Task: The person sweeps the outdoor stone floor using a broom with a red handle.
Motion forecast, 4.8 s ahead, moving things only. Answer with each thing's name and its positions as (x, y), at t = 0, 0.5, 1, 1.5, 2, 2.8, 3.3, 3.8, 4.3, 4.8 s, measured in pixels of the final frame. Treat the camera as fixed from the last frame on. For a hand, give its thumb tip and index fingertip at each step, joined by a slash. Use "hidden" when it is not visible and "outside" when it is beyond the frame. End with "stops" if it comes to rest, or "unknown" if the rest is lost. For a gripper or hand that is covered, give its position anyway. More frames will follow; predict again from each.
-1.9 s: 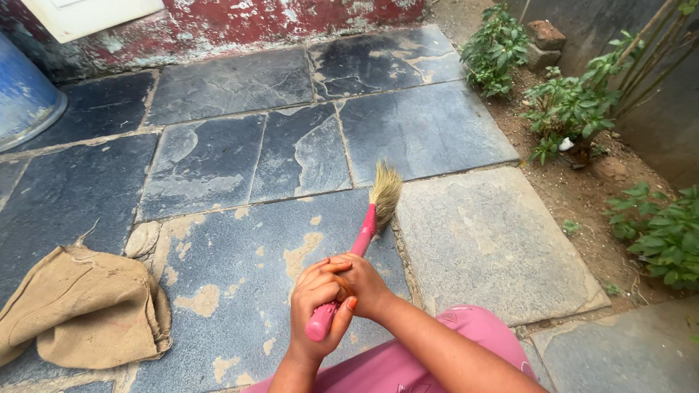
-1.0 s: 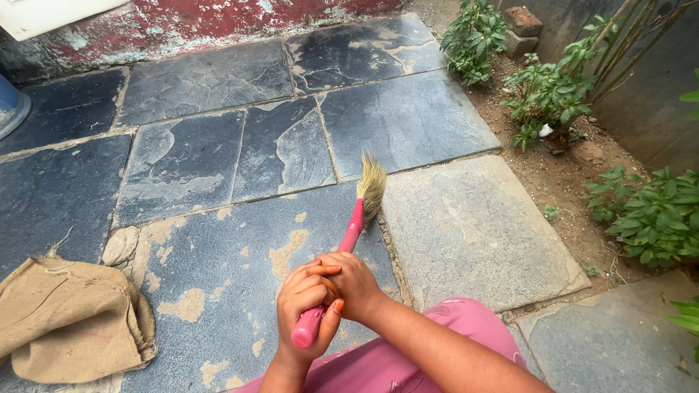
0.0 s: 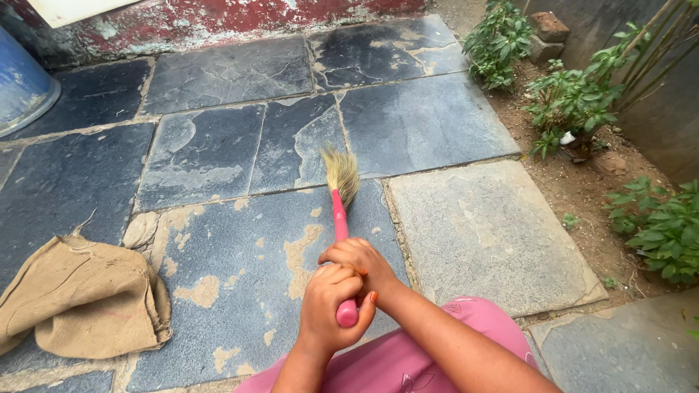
grass broom with pink-red handle: (341, 219) (336, 222) (336, 217) (307, 216) (338, 206) (322, 206) (313, 222) (311, 222) (314, 226) (319, 234)
left hand: (373, 300)/(354, 300) (375, 294)/(359, 295) (376, 292)/(363, 293) (387, 303)/(370, 308) (377, 302)/(360, 306) (385, 309)/(366, 311) (373, 289)/(362, 285) (350, 279)/(334, 251) (377, 298)/(330, 246) (114, 356)/outside
right hand: (327, 280)/(324, 262) (329, 272)/(326, 260) (333, 273)/(330, 256) (317, 280)/(308, 261) (325, 263)/(320, 244) (322, 268)/(318, 249) (335, 273)/(327, 254) (334, 272)/(326, 254) (333, 277)/(329, 252) (327, 278)/(335, 256)

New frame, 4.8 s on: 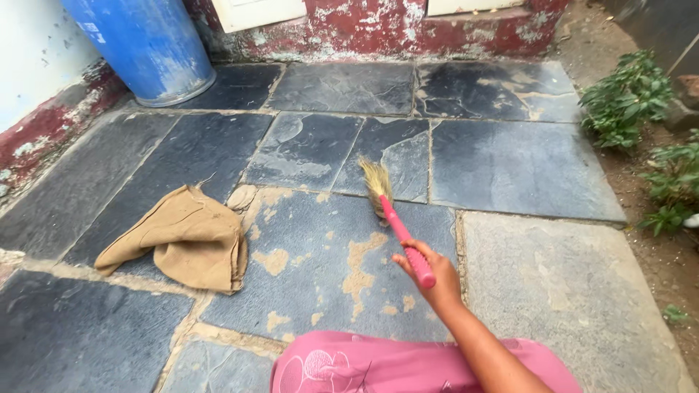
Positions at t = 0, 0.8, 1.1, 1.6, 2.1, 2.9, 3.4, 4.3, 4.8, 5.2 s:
grass broom with pink-red handle: (395, 223) (395, 225) (392, 216) (386, 218) (398, 181) (414, 182) (435, 197) (405, 182) (422, 203) (407, 207)
left hand: (237, 248)/(170, 226) (401, 265)/(403, 263) (409, 259)/(400, 260) (433, 278)/(399, 253) (440, 289)/(406, 246) (429, 282)/(418, 236) (427, 285)/(423, 240) (431, 279)/(415, 242) (425, 276)/(419, 243) (423, 277)/(413, 245)
right hand: (392, 261)/(403, 246) (414, 258)/(405, 250) (392, 262)/(398, 252) (400, 266)/(396, 260) (405, 261)/(414, 235) (409, 254)/(422, 232) (413, 258)/(431, 237) (407, 259)/(418, 232) (409, 258)/(425, 240) (403, 260)/(413, 241)

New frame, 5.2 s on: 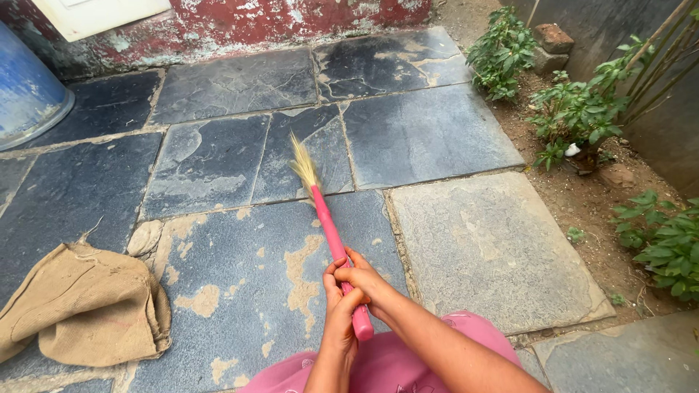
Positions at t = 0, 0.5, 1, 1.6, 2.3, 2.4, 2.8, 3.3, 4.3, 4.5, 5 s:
grass broom with pink-red handle: (327, 219) (327, 202) (325, 229) (336, 215) (342, 200) (341, 190) (325, 216) (323, 184) (315, 214) stops
left hand: (362, 292)/(343, 259) (358, 288)/(341, 253) (350, 278)/(336, 251) (359, 269)/(337, 246) (368, 270)/(351, 245) (370, 272)/(348, 243) (376, 285)/(348, 247) (365, 282)/(344, 250) (335, 239)/(320, 232) (328, 239)/(312, 236) (328, 245)/(321, 233)
right hand: (338, 275)/(343, 249) (335, 269)/(345, 239) (337, 271)/(335, 257) (344, 264)/(340, 256) (345, 260)/(344, 246) (345, 261)/(352, 236) (343, 263)/(340, 252) (339, 265)/(346, 233) (325, 245)/(320, 239) (322, 251)/(318, 237) (326, 261)/(337, 239)

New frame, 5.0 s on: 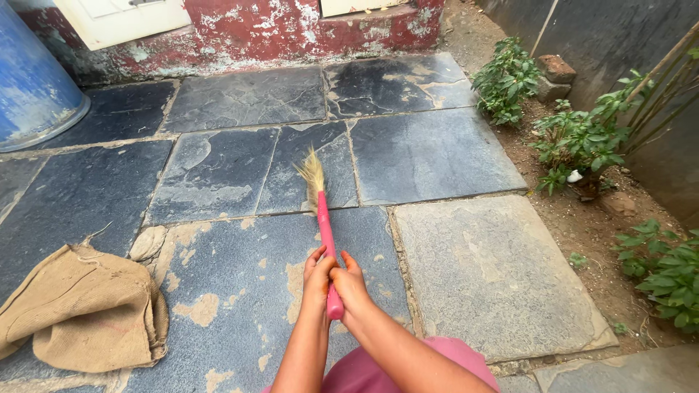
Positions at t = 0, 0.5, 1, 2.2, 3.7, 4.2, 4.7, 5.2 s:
grass broom with pink-red handle: (324, 222) (340, 216) (366, 206) (453, 241) (581, 304) (572, 327) (616, 352) (676, 392)
left hand: (333, 259)/(327, 246) (338, 257)/(336, 244) (362, 255)/(363, 239) (456, 283)/(464, 268) (575, 382)/(574, 344) (575, 371)/(564, 354) outside outside
right hand: (330, 274)/(343, 253) (335, 275)/(336, 247) (358, 272)/(358, 246) (445, 300)/(443, 279) outside/(572, 366) (566, 369)/(552, 359) outside outside

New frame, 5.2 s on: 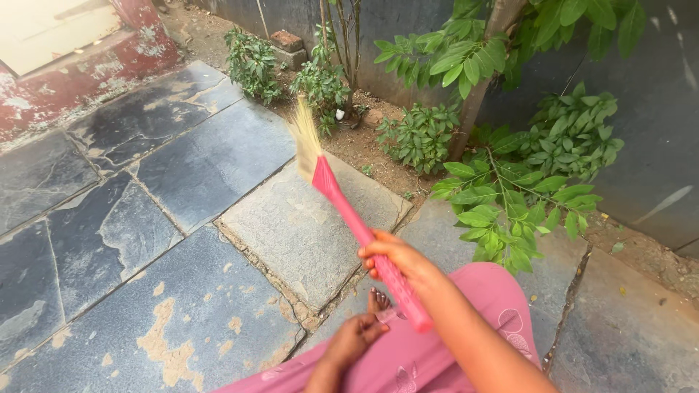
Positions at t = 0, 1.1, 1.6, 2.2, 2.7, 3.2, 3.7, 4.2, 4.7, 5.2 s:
grass broom with pink-red handle: (340, 200) (344, 228) (351, 221) (336, 237) (373, 196) (381, 199) (391, 187) (368, 186) (386, 183) (444, 196)
left hand: (384, 328)/(375, 331) (378, 288)/(354, 251) (415, 299)/(393, 295) (422, 325)/(396, 293) (436, 305)/(410, 289) (438, 266)/(411, 249) (431, 224)/(414, 222) (436, 220)/(408, 226) (431, 233)/(413, 231) (423, 215)/(418, 226)
right hand: (362, 251)/(358, 233) (371, 277)/(351, 255) (357, 260)/(355, 245) (348, 254)/(345, 259) (373, 239)/(377, 222) (372, 227)/(375, 213) (384, 215)/(383, 207) (380, 213)/(367, 200) (375, 213)/(372, 206) (404, 221)/(411, 212)

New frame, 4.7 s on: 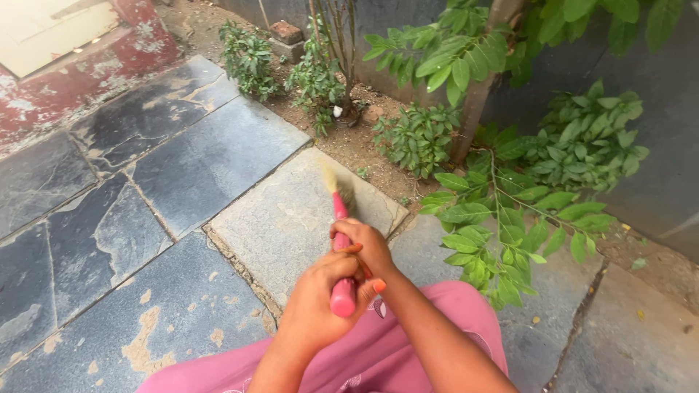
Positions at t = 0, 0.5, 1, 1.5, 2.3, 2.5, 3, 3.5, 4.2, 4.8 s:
grass broom with pink-red handle: (341, 215) (408, 232) (476, 342) outside outside outside outside outside outside outside
left hand: (379, 286)/(360, 283) (368, 267)/(364, 278) outside outside outside outside outside outside outside outside
right hand: (335, 245)/(333, 235) (370, 253)/(378, 242) (447, 342)/(460, 328) outside outside outside outside outside outside outside

